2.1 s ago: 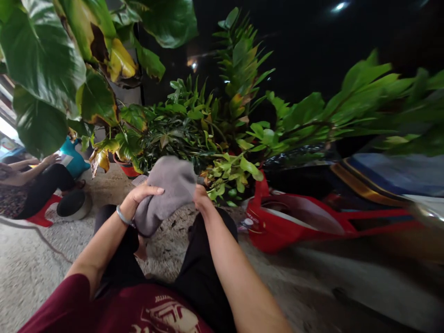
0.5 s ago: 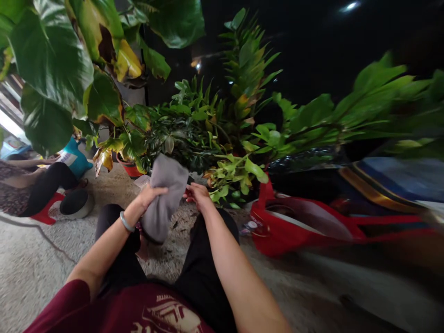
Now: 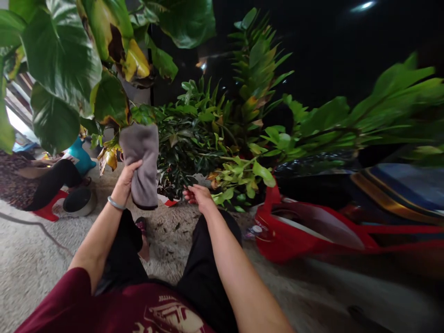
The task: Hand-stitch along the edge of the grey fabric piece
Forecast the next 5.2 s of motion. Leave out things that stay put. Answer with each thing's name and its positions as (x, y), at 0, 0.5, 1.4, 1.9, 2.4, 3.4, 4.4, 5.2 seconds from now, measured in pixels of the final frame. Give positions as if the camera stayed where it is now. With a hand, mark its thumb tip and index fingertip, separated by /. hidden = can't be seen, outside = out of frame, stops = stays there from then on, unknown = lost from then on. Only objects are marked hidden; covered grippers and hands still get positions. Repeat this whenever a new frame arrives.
grey fabric piece: (142, 165) (133, 164) (152, 198) (147, 166) (144, 174) (175, 198) (175, 168) (160, 207)
left hand: (143, 165)/(144, 162) (133, 166)/(135, 166) (154, 190)/(154, 187) (147, 166)/(148, 165) (140, 174)/(143, 172) (175, 197)/(180, 187) (173, 172)/(173, 166) (162, 201)/(163, 191)

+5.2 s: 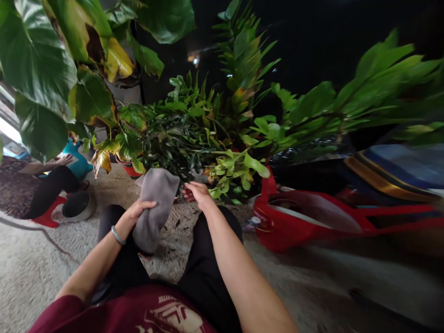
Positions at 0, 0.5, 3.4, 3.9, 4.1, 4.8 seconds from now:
grey fabric piece: (155, 207) (139, 179) (172, 172) (164, 198) (160, 153) (133, 161)
left hand: (156, 201)/(158, 190) (140, 173)/(141, 170) (160, 178)/(165, 166) (160, 201)/(164, 188) (152, 164)/(155, 154) (130, 162)/(132, 156)

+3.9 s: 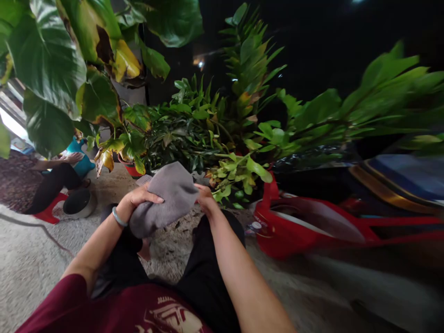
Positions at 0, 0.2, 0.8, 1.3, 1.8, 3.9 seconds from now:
grey fabric piece: (165, 198) (163, 154) (136, 161) (139, 184) (150, 210) (179, 175)
left hand: (161, 200)/(165, 189) (155, 164)/(158, 154) (133, 161)/(135, 156) (133, 179)/(137, 174) (145, 205)/(149, 199) (176, 173)/(179, 163)

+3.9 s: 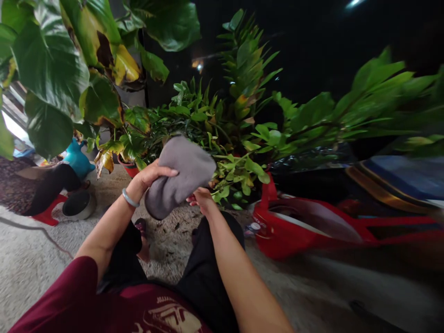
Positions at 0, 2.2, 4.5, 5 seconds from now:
grey fabric piece: (179, 176) (156, 212) (148, 178) (143, 164)
left hand: (175, 174)/(179, 164) (153, 203)/(157, 204) unknown
right hand: (187, 190)/(187, 193) (154, 216)/(156, 209) (144, 175)/(147, 173) (142, 167)/(145, 166)

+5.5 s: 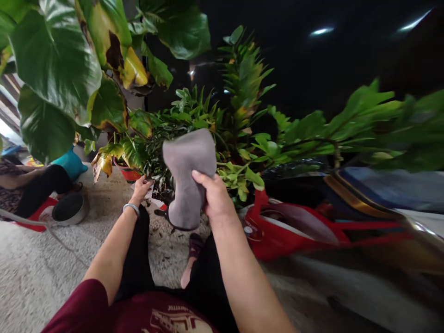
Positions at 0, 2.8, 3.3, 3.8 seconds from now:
grey fabric piece: (188, 176) (155, 189) (173, 211) (179, 239)
right hand: (188, 175)/(189, 174) (152, 196)/(154, 193) (170, 205)/(173, 203) (184, 211)/(184, 213)

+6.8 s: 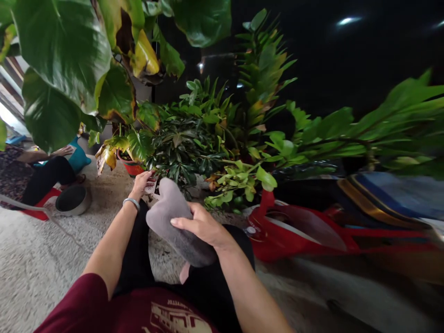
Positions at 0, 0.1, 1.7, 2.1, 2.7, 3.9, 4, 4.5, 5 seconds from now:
grey fabric piece: (176, 222) (180, 182) (168, 215) (200, 168) (194, 186) (135, 169) (134, 162) (137, 187) (144, 205)
left hand: (153, 172)/(154, 174) (153, 172)/(154, 175) (152, 172)/(152, 174) (154, 172)/(154, 174) (153, 172)/(154, 174) (130, 163)/(126, 158) (133, 161)/(130, 157) (137, 179)/(135, 174) (142, 195)/(143, 189)
right hand: (171, 215)/(171, 210) (181, 187)/(182, 183) (167, 206)/(168, 204) (200, 174)/(200, 172) (193, 182)/(193, 181) (187, 179)/(194, 171) (185, 179)/(188, 174) (195, 179)/(194, 172) (191, 186)/(192, 183)

